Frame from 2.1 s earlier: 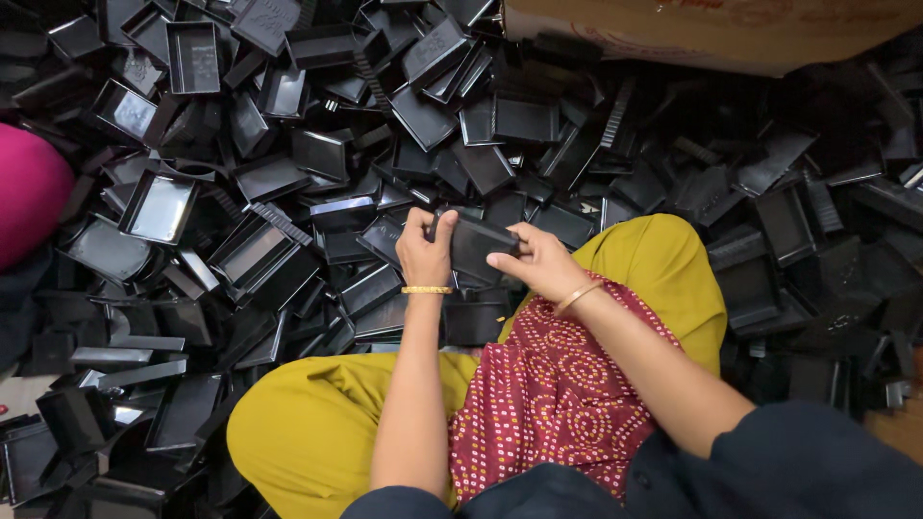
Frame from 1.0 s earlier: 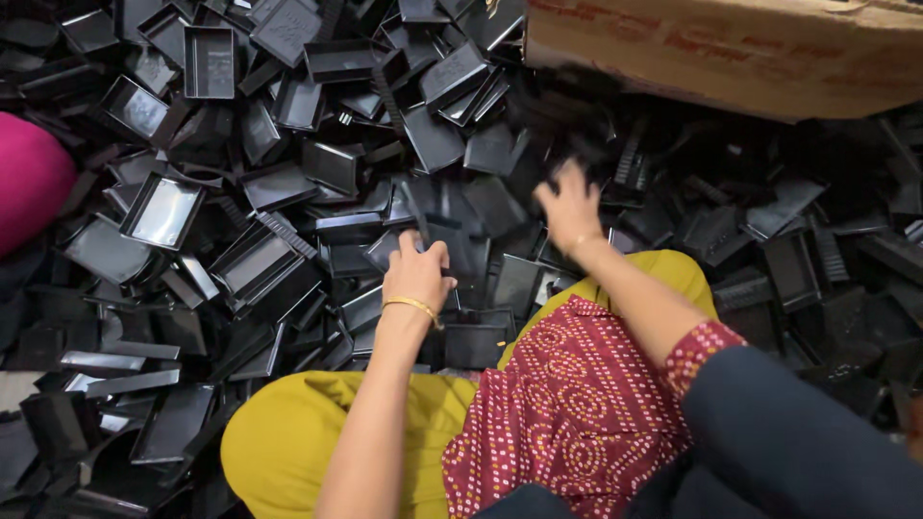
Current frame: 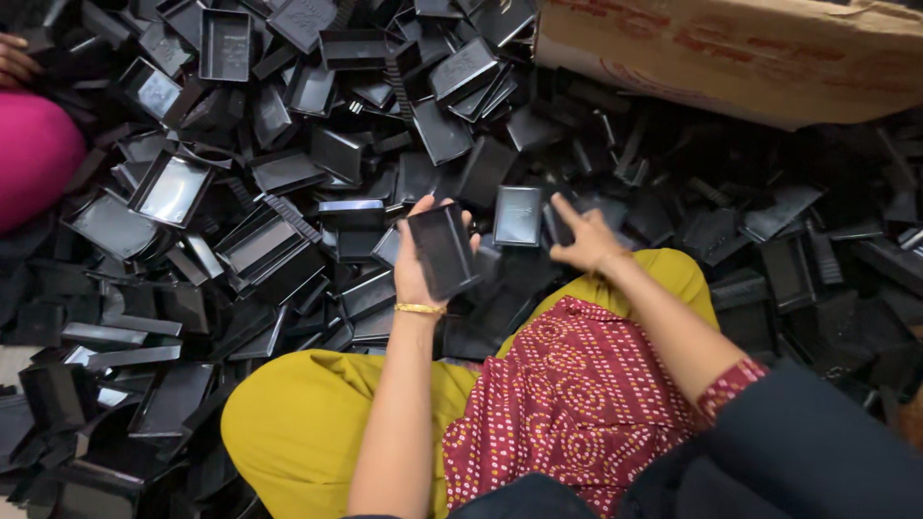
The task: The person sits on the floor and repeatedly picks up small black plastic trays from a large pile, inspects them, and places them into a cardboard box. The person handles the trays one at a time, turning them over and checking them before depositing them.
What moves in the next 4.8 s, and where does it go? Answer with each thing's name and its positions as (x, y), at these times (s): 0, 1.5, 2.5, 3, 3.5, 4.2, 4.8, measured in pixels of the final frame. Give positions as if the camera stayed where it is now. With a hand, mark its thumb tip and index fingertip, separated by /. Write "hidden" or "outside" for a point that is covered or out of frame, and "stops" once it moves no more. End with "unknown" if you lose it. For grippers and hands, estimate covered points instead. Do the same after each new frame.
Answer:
black ribbed plastic tray: (443, 251) (649, 73) hidden hidden hidden hidden hidden
black plastic tray lid: (560, 219) (652, 64) hidden hidden hidden hidden hidden
black ribbed plastic tray: hidden (480, 262) (456, 254) (466, 266) (662, 61) hidden hidden
black plastic tray lid: hidden hidden (478, 241) (468, 283) (665, 52) hidden hidden
left hand: (408, 225)/(430, 202) (457, 247)/(448, 259) (427, 224)/(450, 197) (409, 225)/(439, 244) (441, 226)/(454, 226) (503, 286)/(465, 236) (505, 277)/(486, 243)
right hand: (552, 250)/(558, 192) (672, 108)/(652, 117) (483, 280)/(495, 230) (486, 298)/(485, 278) (680, 94)/(665, 99) (545, 165)/(522, 120) (539, 262)/(521, 221)

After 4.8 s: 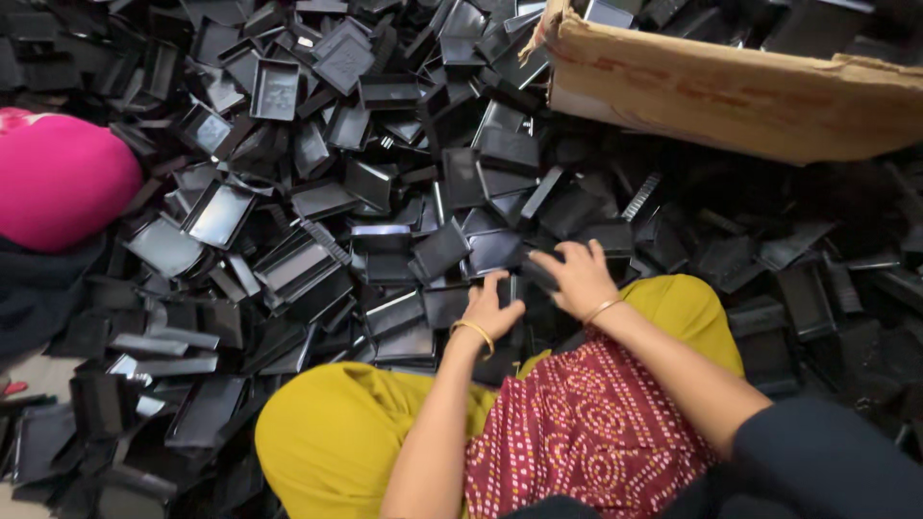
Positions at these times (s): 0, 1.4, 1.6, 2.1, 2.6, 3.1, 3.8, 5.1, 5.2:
black plastic tray lid: (545, 270) (501, 299) (500, 286) hidden hidden hidden hidden hidden hidden
black ribbed plastic tray: hidden hidden hidden hidden (469, 291) (479, 277) (500, 276) hidden hidden
black plastic tray lid: hidden hidden hidden hidden hidden (509, 252) (512, 272) hidden hidden
left hand: (521, 305)/(501, 271) (457, 247)/(468, 255) (449, 243)/(465, 250) (473, 274)/(456, 230) (468, 262)/(468, 242) (445, 245)/(466, 229) (472, 250)/(495, 233) (434, 279)/(417, 277) (444, 292)/(424, 279)
right hand: (554, 290)/(536, 251) (507, 319)/(507, 311) (508, 309)/(530, 301) (531, 207)/(535, 157) (503, 194)/(500, 139) (514, 278)/(524, 232) (502, 304)/(520, 253) (603, 195)/(601, 172) (512, 249)/(516, 208)

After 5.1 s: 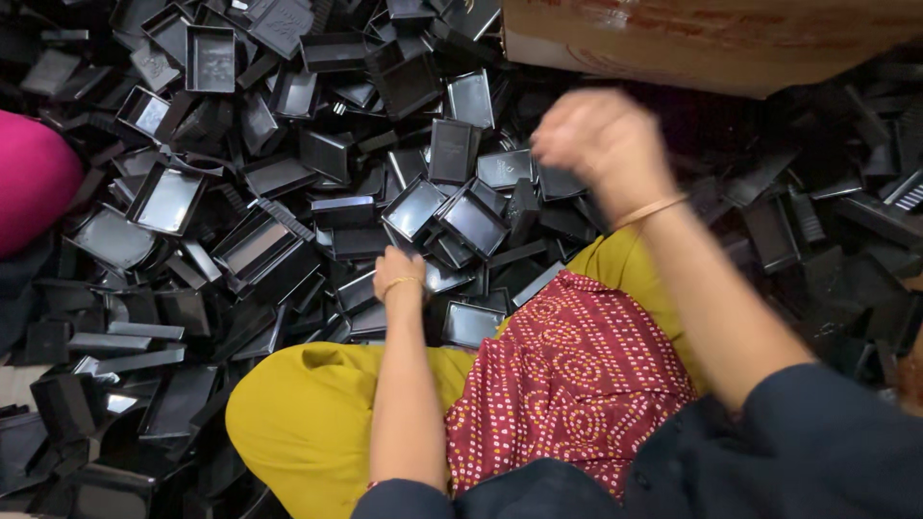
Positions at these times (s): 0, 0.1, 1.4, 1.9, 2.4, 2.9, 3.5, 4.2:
black ribbed plastic tray: hidden hidden (456, 253) (463, 265) (582, 72) hidden hidden hidden
black plastic tray lid: (475, 223) (475, 223) (475, 247) (467, 277) (586, 64) hidden hidden hidden
black ribbed plastic tray: hidden hidden (487, 215) (487, 215) (487, 215) (476, 219) (469, 244) (491, 265)
black plastic tray lid: hidden hidden (548, 219) (548, 219) (548, 219) (536, 223) (480, 243) (492, 279)
left hand: (410, 253)/(394, 253) (422, 265)/(400, 254) (408, 213)/(439, 205) (413, 217)/(441, 241) (473, 201)/(470, 198) (484, 252)/(463, 193) (426, 219)/(448, 206) (458, 219)/(461, 231)
right hand: (565, 146)/(561, 122) (481, 213)/(482, 171) (470, 289)/(482, 240) (479, 286)/(480, 276) (620, 119)/(605, 112) (539, 254)/(531, 198) (473, 282)/(485, 229) (498, 261)/(482, 263)

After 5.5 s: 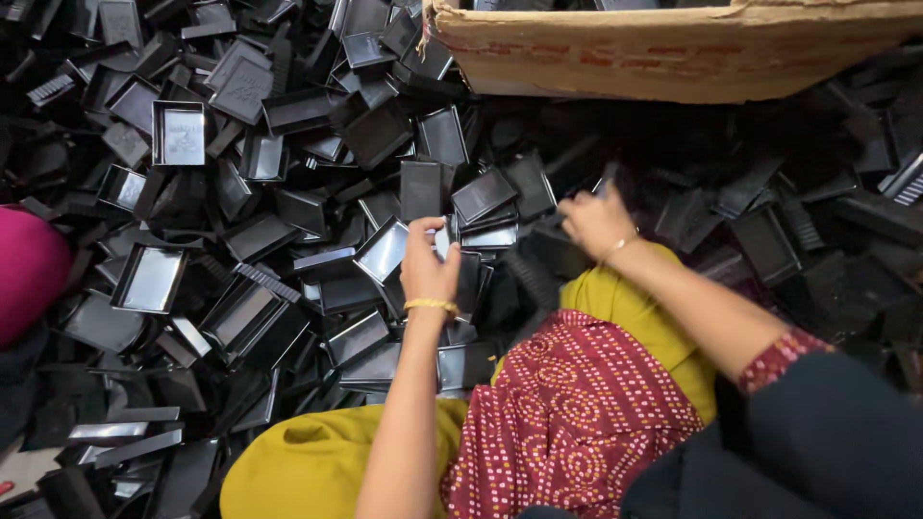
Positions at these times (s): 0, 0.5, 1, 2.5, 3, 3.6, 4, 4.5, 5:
black ribbed plastic tray: (440, 242) (432, 289) (450, 275) hidden hidden hidden hidden hidden hidden
black plastic tray lid: (603, 190) (455, 289) (463, 271) hidden hidden hidden hidden hidden hidden
black ribbed plastic tray: hidden hidden hidden (459, 258) (467, 271) (476, 262) (452, 273) (467, 279) (475, 289)
black plastic tray lid: hidden hidden hidden hidden (717, 200) (542, 228) (508, 256) (479, 271) (480, 301)
left hand: (457, 249)/(436, 229) (397, 264)/(411, 251) (408, 256)/(433, 234) (476, 283)/(469, 286) (461, 275)/(447, 254) (457, 266)/(444, 232) (391, 262)/(428, 234) (432, 248)/(458, 227) (423, 248)/(443, 251)
right hand: (567, 224)/(566, 214) (448, 329)/(455, 280) (462, 307)/(462, 263) (655, 206)/(718, 147) (638, 206)/(714, 154) (555, 244)/(552, 203) (511, 281)/(522, 222) (476, 288)/(484, 228) (477, 293)/(469, 292)

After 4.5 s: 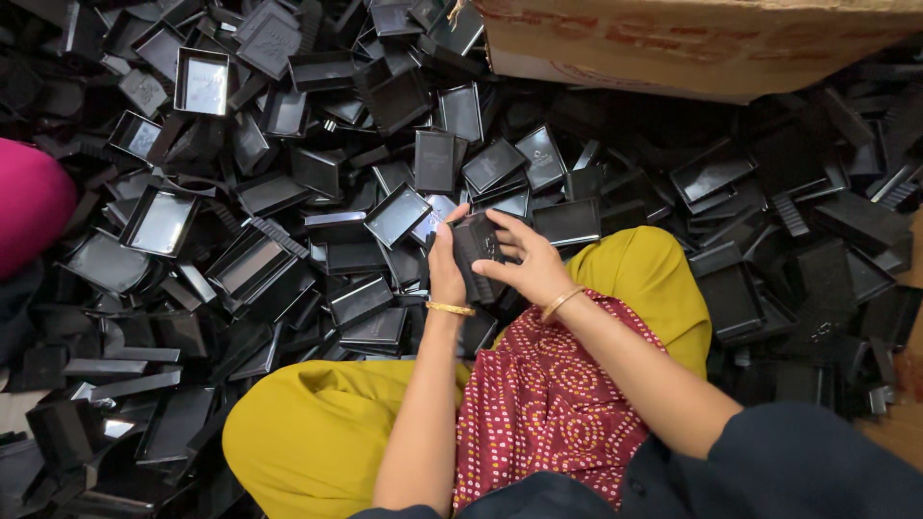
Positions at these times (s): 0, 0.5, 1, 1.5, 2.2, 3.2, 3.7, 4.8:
black ribbed plastic tray: (470, 259) (478, 270) (564, 72) hidden hidden hidden hidden hidden
black plastic tray lid: (483, 252) (482, 281) (567, 61) hidden hidden hidden hidden hidden
shiny black plastic tray: (398, 215) (398, 215) (398, 215) (411, 232) (428, 258) (463, 268) hidden hidden
black plastic tray lid: hidden hidden hidden hidden (467, 217) (469, 194) stops
black plastic tray lid: hidden hidden (463, 266) (462, 271) (477, 207) (472, 273) hidden hidden
black ribbed plastic tray: (252, 261) (252, 261) (252, 261) (252, 261) (252, 261) (252, 261) (252, 261) (407, 239)
left hand: (439, 225)/(465, 209) (431, 224)/(449, 231) (417, 214)/(429, 222) (426, 239)/(411, 222) (379, 227)/(415, 217) (430, 222)/(424, 246) (321, 203)/(302, 199) (376, 234)/(379, 207)
right hand: (479, 268)/(491, 212) (480, 272)/(471, 272) (599, 98)/(583, 97) (489, 292)/(447, 271) (493, 226)/(490, 197) (478, 286)/(485, 272) (676, 81)/(637, 75) (506, 316)/(500, 296)

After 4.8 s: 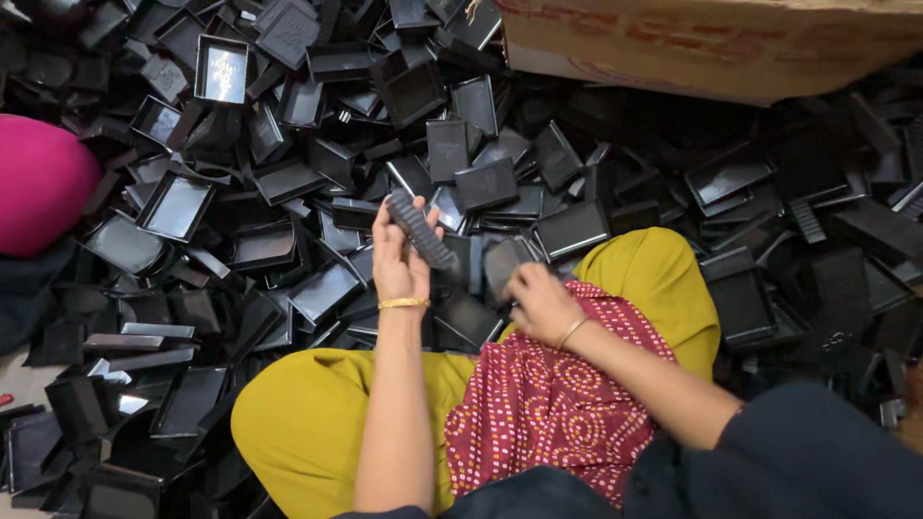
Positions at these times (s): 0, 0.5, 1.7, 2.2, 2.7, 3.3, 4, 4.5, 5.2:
black ribbed plastic tray: (418, 231) (443, 245) (490, 188) hidden hidden hidden hidden hidden hidden
black plastic tray lid: (509, 265) (496, 238) (496, 178) hidden hidden hidden hidden hidden hidden
black ribbed plastic tray: hidden hidden hidden (461, 262) (460, 221) (440, 254) (457, 256) (468, 268) hidden
black plastic tray lid: hidden hidden hidden hidden (513, 254) (515, 245) (479, 247) (477, 284) hidden
left hand: (388, 225)/(392, 198) (402, 220)/(438, 205) (436, 224)/(450, 230) (486, 280)/(474, 278) (444, 233)/(425, 195) (394, 226)/(422, 211) (422, 224)/(457, 212) (419, 223)/(450, 244) (502, 268)/(496, 274)
right hand: (515, 312)/(509, 291) (491, 266)/(508, 230) (514, 198)/(531, 190) (568, 222)/(555, 203) (527, 282)/(515, 247) (529, 277)/(504, 257) (480, 275)/(491, 228) (481, 290)/(478, 276) (571, 166)/(568, 150)

